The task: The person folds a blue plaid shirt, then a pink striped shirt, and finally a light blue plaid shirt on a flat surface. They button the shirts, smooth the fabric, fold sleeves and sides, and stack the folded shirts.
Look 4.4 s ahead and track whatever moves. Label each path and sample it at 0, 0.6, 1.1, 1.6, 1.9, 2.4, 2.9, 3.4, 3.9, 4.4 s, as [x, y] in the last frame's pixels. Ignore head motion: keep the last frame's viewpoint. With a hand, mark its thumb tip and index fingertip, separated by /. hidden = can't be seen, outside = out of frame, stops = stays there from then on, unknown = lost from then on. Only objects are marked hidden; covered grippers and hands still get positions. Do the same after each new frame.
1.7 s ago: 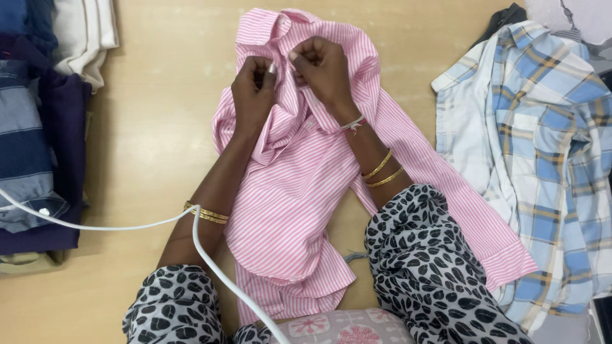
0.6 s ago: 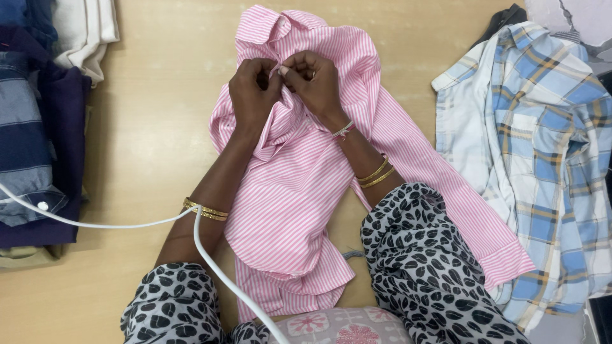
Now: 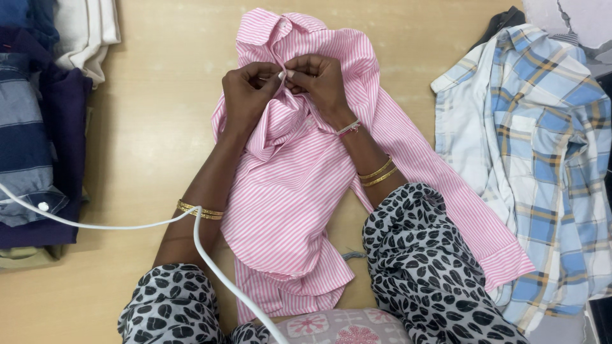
pink striped shirt: [301, 162] [301, 164] [302, 162] [308, 148] stops
left hand: [278, 73]/[277, 68] [287, 81]/[280, 70] [262, 58]/[267, 60] outside [264, 46]/[269, 16] [282, 87]/[262, 66] [267, 79]/[264, 68] [272, 61]/[268, 67] [279, 54]/[273, 65] [285, 74]/[276, 73]
right hand: [290, 71]/[287, 65] [291, 67]/[290, 65] [292, 75]/[295, 64] [336, 49]/[327, 39] [301, 75]/[298, 65] [288, 67]/[286, 61] [290, 78]/[293, 73] [290, 69]/[293, 64] [287, 66]/[287, 61] [292, 72]/[290, 66]

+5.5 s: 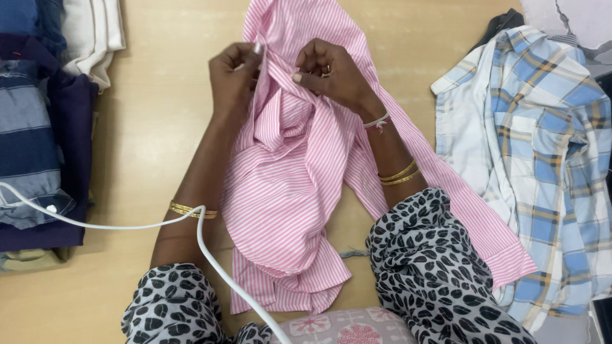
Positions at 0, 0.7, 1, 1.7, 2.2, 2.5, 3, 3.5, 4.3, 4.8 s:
pink striped shirt: [306, 145] [306, 130] [299, 123] [306, 136] [311, 158] [312, 137] [304, 126] [308, 128] stops
left hand: [262, 49]/[263, 52] outside [261, 36]/[250, 7] [236, 52]/[238, 53] [283, 99]/[272, 91] [269, 63]/[264, 59] [257, 36]/[258, 34] [268, 56]/[267, 57] [281, 64]/[277, 51] [273, 66]/[271, 61]
right hand: [294, 80]/[302, 68] [325, 72]/[322, 42] [306, 50]/[310, 38] [363, 116]/[370, 121] [303, 103]/[303, 94] [292, 69]/[291, 61] [293, 60]/[296, 57] [279, 61]/[278, 59] [295, 59]/[290, 61] [288, 62]/[287, 67]

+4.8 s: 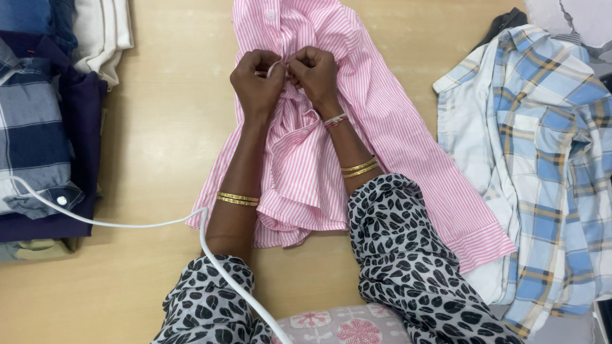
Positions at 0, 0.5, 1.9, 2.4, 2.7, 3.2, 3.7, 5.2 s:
pink striped shirt: [311, 126] [314, 126] [314, 126] [314, 125] [315, 127] [314, 104] [320, 106] [319, 107]
left hand: [276, 63]/[275, 58] [277, 65]/[275, 48] [288, 69]/[280, 51] [288, 74]/[282, 69] [270, 45]/[270, 48] [270, 90]/[258, 62] [276, 78]/[265, 67] [265, 49]/[260, 41]
right hand: [291, 60]/[290, 64] [294, 63]/[291, 60] [291, 61]/[291, 61] [290, 63]/[291, 62] [290, 65]/[292, 58] [313, 58]/[306, 32] [294, 60]/[297, 55] [276, 55]/[277, 53]

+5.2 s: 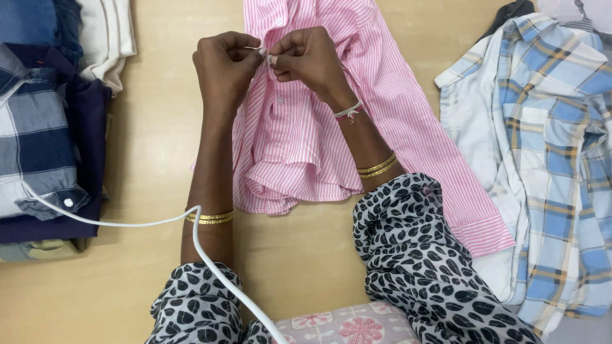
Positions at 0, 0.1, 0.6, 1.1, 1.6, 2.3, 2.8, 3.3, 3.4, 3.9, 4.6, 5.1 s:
pink striped shirt: [316, 107] [316, 107] [313, 108] [314, 109] [315, 109] [319, 118] [326, 108] [327, 102] [328, 102] [326, 103] [349, 85] [349, 83]
left hand: [259, 51]/[254, 44] [257, 49]/[257, 44] [264, 59]/[257, 37] [282, 70]/[265, 49] [274, 61]/[272, 59] [243, 50]/[246, 35] [270, 78]/[266, 64] [270, 71]/[265, 69] [268, 71]/[264, 69] [251, 49]/[254, 51] [258, 57]/[253, 54] [252, 70]/[252, 50]
right hand: [270, 57]/[272, 55] [270, 57]/[271, 54] [279, 51]/[276, 50] [282, 53]/[284, 53] [281, 54]/[285, 54] [288, 107]/[288, 91] [306, 82]/[301, 61] [313, 62]/[306, 58] [309, 69]/[309, 64] [299, 48]/[297, 51] [272, 66]/[274, 69] [274, 65]/[274, 68]

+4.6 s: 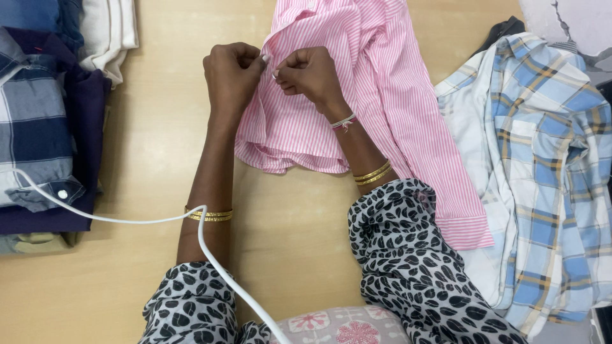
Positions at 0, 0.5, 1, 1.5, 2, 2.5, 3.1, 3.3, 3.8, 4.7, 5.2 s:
pink striped shirt: [352, 91] [352, 89] [352, 90] [353, 90] [353, 90] [354, 88] [354, 89] [355, 89] [355, 90] [329, 150] [316, 184]
left hand: [264, 58]/[259, 55] [257, 70]/[258, 51] [269, 73]/[264, 56] [272, 74]/[263, 56] [265, 77]/[260, 58] [273, 76]/[263, 58] [284, 84]/[267, 72] [285, 83]/[266, 74] [281, 80]/[273, 79] [314, 106]/[316, 97] [290, 115]/[286, 109]
right hand: [277, 68]/[279, 71] [279, 67]/[279, 70] [277, 72]/[276, 74] [277, 73]/[277, 73] [276, 75]/[277, 75] [282, 70]/[278, 73] [278, 68]/[280, 72] [279, 69]/[281, 66] [282, 70]/[290, 69] [294, 111]/[299, 84] [286, 67]/[290, 66]

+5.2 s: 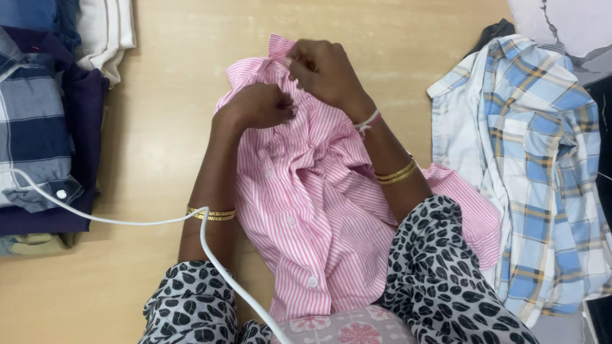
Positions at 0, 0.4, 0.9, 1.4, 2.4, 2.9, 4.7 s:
pink striped shirt: [316, 182] [309, 178] [307, 176] [307, 178] [307, 174] [308, 168] [366, 165]
left hand: [290, 113]/[285, 108] [253, 49]/[245, 46] [253, 54]/[241, 45] [233, 68]/[248, 44] [255, 56]/[249, 48] [222, 38]/[218, 9] [274, 61]/[278, 46]
right hand: [287, 65]/[290, 64] [297, 42]/[299, 67] [310, 78]/[307, 25] [321, 87]/[310, 41] [322, 37]/[329, 30] [338, 19]/[335, 3] unknown

